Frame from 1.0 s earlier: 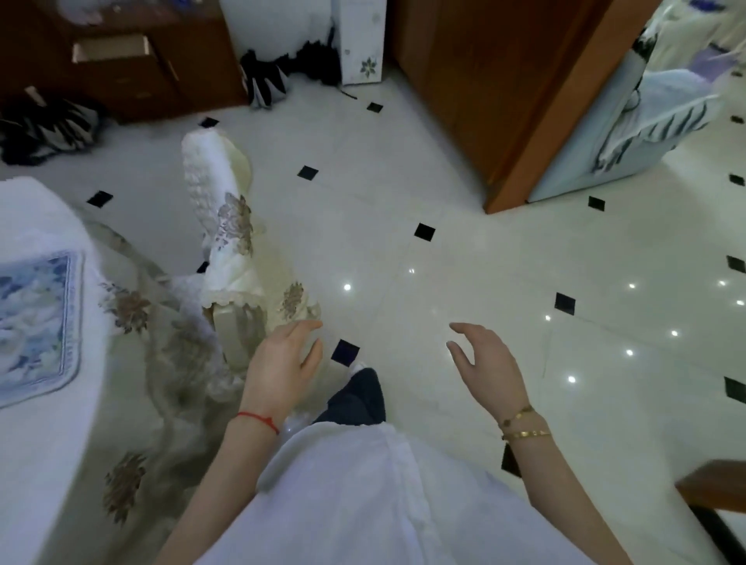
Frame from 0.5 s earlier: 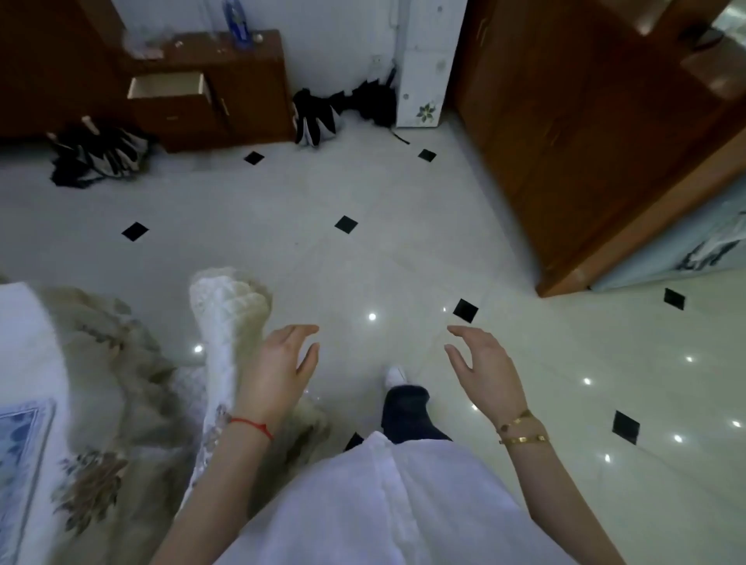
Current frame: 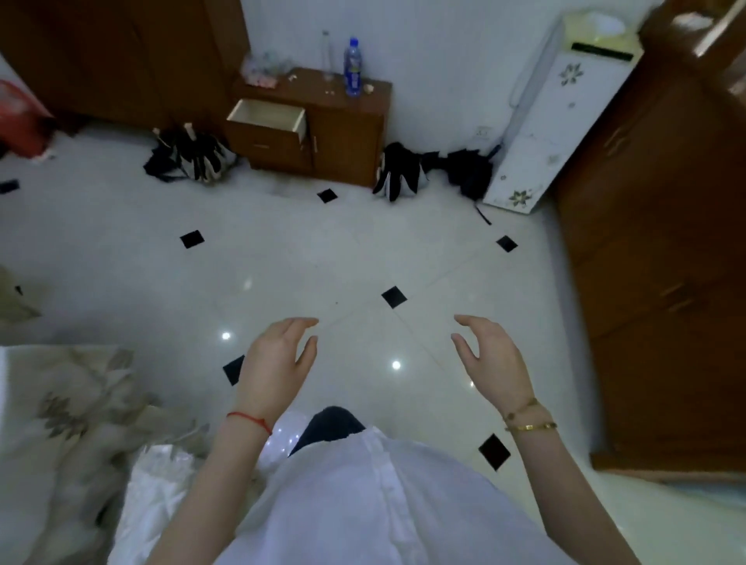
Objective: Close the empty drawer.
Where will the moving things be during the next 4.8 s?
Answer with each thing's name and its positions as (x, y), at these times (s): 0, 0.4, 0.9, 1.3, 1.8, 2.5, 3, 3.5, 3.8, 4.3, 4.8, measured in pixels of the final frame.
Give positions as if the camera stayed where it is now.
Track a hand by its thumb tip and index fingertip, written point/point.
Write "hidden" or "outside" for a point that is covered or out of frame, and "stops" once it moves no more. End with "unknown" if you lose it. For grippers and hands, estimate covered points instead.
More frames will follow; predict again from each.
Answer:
left hand: (308, 342)/(311, 327) (272, 230)/(272, 221) (221, 111)/(221, 106) (197, 42)/(198, 39) (193, 12)/(195, 9) (204, 18)/(208, 16) (232, 99)/(234, 101) (238, 121)/(238, 117) (241, 116)/(242, 111) (247, 107)/(247, 102) (250, 100)/(248, 97)
right hand: (457, 338)/(459, 321) (379, 221)/(379, 213) (312, 115)/(314, 111) (277, 54)/(279, 53) (261, 30)/(264, 30) (262, 43)/(265, 42) (272, 109)/(276, 110) (277, 128)/(281, 126) (280, 123)/(282, 118) (282, 113)/(288, 104) (287, 108)/(291, 101)

